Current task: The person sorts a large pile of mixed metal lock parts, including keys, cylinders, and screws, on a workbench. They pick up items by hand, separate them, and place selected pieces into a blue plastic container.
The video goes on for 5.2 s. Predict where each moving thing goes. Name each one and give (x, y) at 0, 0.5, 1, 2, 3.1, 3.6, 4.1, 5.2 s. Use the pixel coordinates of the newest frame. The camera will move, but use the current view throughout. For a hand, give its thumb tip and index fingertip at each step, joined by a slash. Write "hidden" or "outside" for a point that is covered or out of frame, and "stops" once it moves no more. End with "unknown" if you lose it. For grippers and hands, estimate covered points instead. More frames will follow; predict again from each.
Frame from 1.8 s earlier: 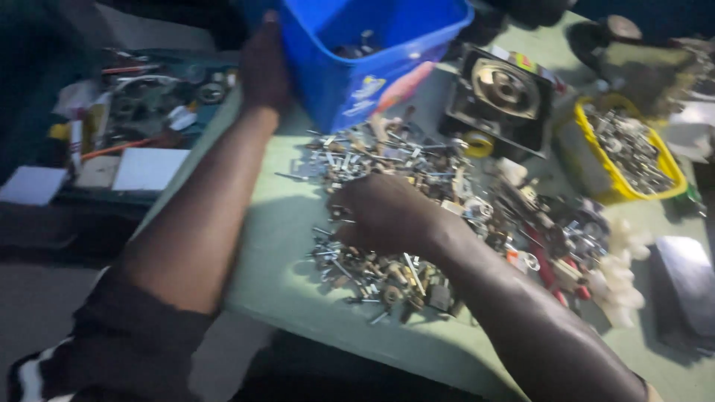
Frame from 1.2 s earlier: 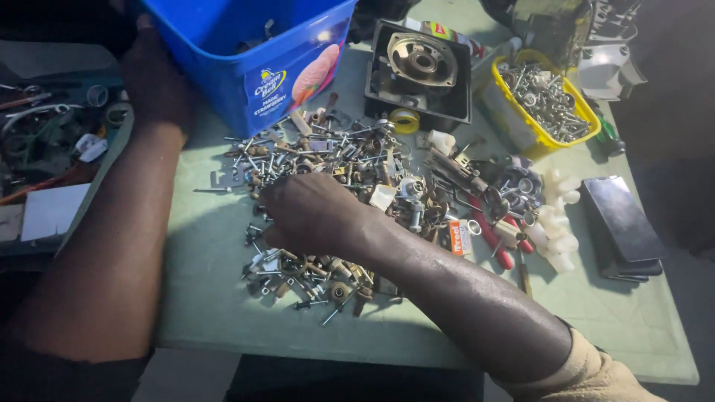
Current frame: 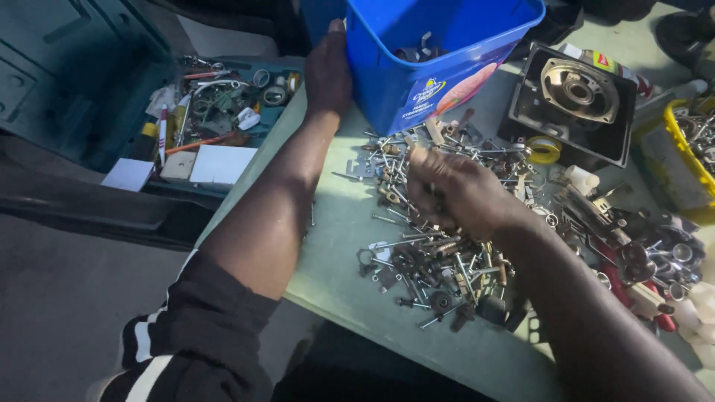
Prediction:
first handful of screws: (433, 195) (422, 202) (412, 207) (369, 212) hidden hidden (426, 94) hidden
left hand: (333, 23)/(351, 60) (330, 24)/(353, 59) (329, 25)/(353, 59) (328, 18)/(342, 61) (334, 20)/(351, 57) (331, 21)/(351, 58) (337, 16)/(354, 43) (338, 42)/(337, 69)
right hand: (418, 149)/(425, 201) (402, 192)/(400, 212) (403, 207)/(403, 220) (356, 186)/(337, 186) (320, 222)/(320, 194) (326, 210)/(350, 211) (407, 122)/(410, 127) (503, 292)/(501, 289)

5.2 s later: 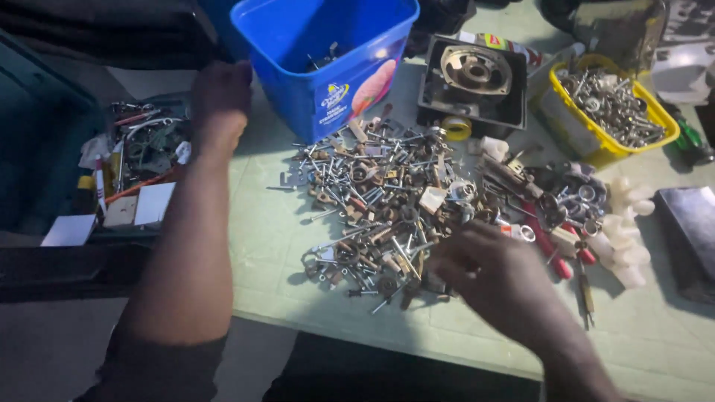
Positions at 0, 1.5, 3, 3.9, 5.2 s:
bunch of long screws: hidden hidden hidden (472, 221) (404, 213)
left hand: (246, 67)/(254, 92) (331, 241)/(330, 241) (391, 247)/(395, 240) (378, 239)/(377, 230) (383, 191)/(378, 188)
right hand: (434, 264)/(434, 261) (418, 262)/(414, 238) (408, 241)/(389, 219) (470, 234)/(443, 253) (387, 226)/(385, 212)

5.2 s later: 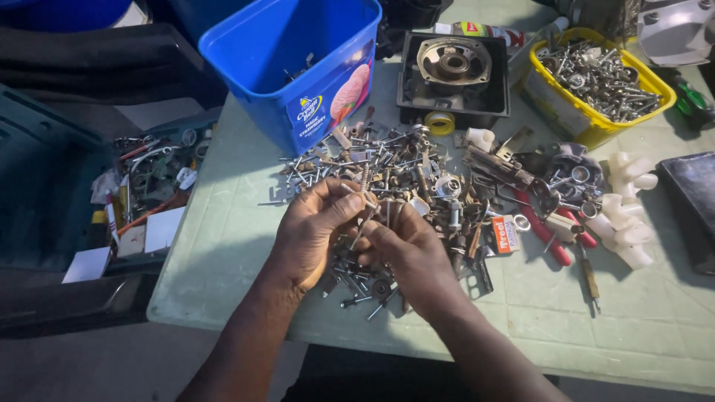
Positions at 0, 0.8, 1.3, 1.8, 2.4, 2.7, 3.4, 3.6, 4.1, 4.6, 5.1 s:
bunch of long screws: (385, 214) (398, 217) (433, 194) (472, 222) (485, 235) (437, 246) hidden hidden hidden hidden hidden
dark rusty bolt: hidden hidden hidden hidden (373, 228) (339, 199) (275, 45) hidden hidden hidden hidden
left hand: (360, 195)/(356, 192) (356, 200)/(354, 194) (355, 177)/(363, 142) (383, 249)/(376, 247) (376, 225)/(371, 218) (334, 193)/(334, 174) (262, 33)/(242, 15) (270, 47)/(258, 19) (329, 164)/(344, 148) (338, 163)/(339, 163) (350, 152)/(347, 147)
right hand: (368, 229)/(367, 215) (399, 209)/(378, 191) (458, 161)/(420, 172) (539, 181)/(464, 189) (493, 200)/(462, 210) (418, 242)/(396, 222) outside outside/(306, 3) (415, 137)/(416, 142) (454, 145)/(454, 139) (414, 179)/(425, 176)

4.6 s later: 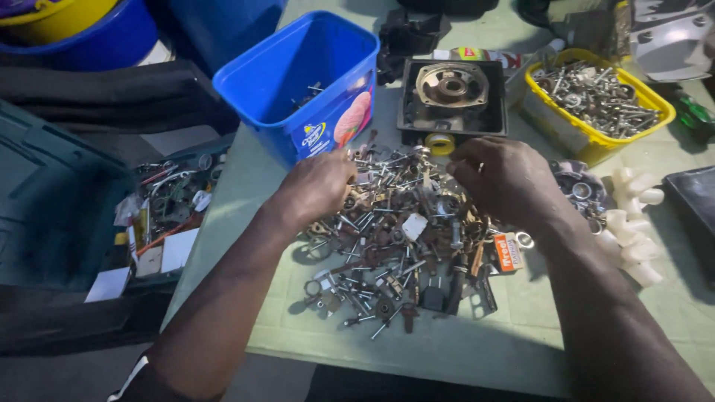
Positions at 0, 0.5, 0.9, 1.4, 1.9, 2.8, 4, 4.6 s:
handful of bolts and metal parts: hidden hidden (354, 172) (375, 191) (359, 188) (339, 173) (361, 213) (358, 198)
left hand: (343, 185)/(344, 186) (353, 175)/(351, 170) (371, 167)/(372, 162) (381, 176)/(401, 162) (367, 147)/(388, 156) (343, 140)/(357, 150) (364, 223)/(380, 198) (369, 218)/(370, 201)
right hand: (453, 167)/(453, 161) (416, 200)/(427, 197) (416, 170)/(418, 168) (395, 166)/(403, 151) (442, 138)/(447, 130) (414, 197)/(427, 191) (399, 192)/(409, 181) (405, 187)/(410, 180)

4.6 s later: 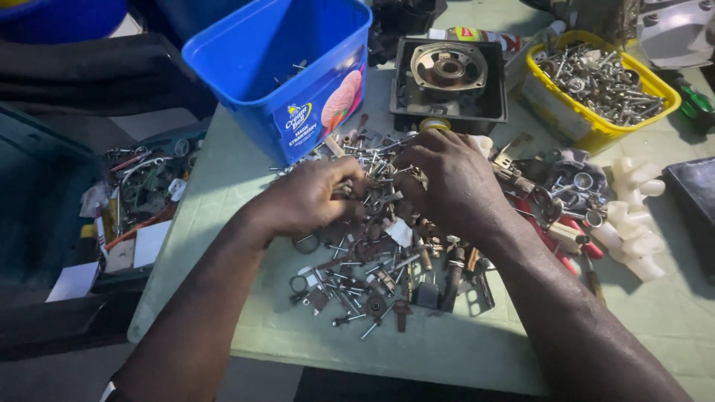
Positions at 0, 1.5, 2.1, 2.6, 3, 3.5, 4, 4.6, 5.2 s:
handful of bolts and metal parts: (346, 189) (323, 157) (329, 182) (327, 179) (327, 179) (332, 184) (333, 186) (311, 162) (328, 162)
left hand: (358, 211)/(360, 192) (341, 144)/(351, 140) (348, 149)/(357, 157) (341, 153)/(354, 150) (341, 152)/(355, 152) (345, 158)/(358, 157) (346, 138)/(357, 171) (312, 110)/(325, 150) (334, 122)/(347, 148)
right hand: (398, 177)/(403, 170) (381, 218)/(387, 211) (359, 217)/(362, 212) (352, 242)/(349, 236) (352, 248)/(340, 248) (357, 217)/(353, 214) (373, 164)/(367, 159) (345, 234)/(338, 229) (407, 159)/(386, 127)

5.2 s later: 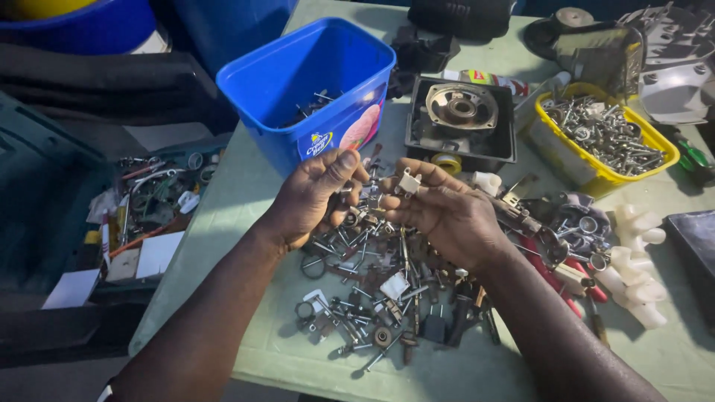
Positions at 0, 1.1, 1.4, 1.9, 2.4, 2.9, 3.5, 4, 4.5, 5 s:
handful of bolts and metal parts: (344, 190) (353, 196) (357, 201) (355, 199) (353, 200) (353, 196) (353, 195) (357, 199) (349, 197) (328, 185)
small white switch with metal tabs: (409, 183) (399, 190) (398, 191) (395, 188) (394, 188) (388, 186) (388, 184) (392, 186) (387, 187) (379, 172)
left hand: (354, 153)/(363, 177) (380, 196)/(389, 182) (384, 196)/(395, 186) (377, 194)/(387, 187) (381, 196)/(390, 167) (388, 193)/(390, 170) (387, 190)/(389, 169) (390, 196)/(392, 172) (387, 188)/(390, 184) (369, 177)/(371, 163)
right hand: (420, 192)/(401, 161) (400, 194)/(397, 171) (396, 201)/(392, 179) (401, 206)/(388, 173) (399, 203)/(390, 179) (402, 195)/(391, 180) (402, 193)/(392, 178) (399, 194)/(395, 178) (397, 201)/(411, 158) (409, 195)/(447, 130)

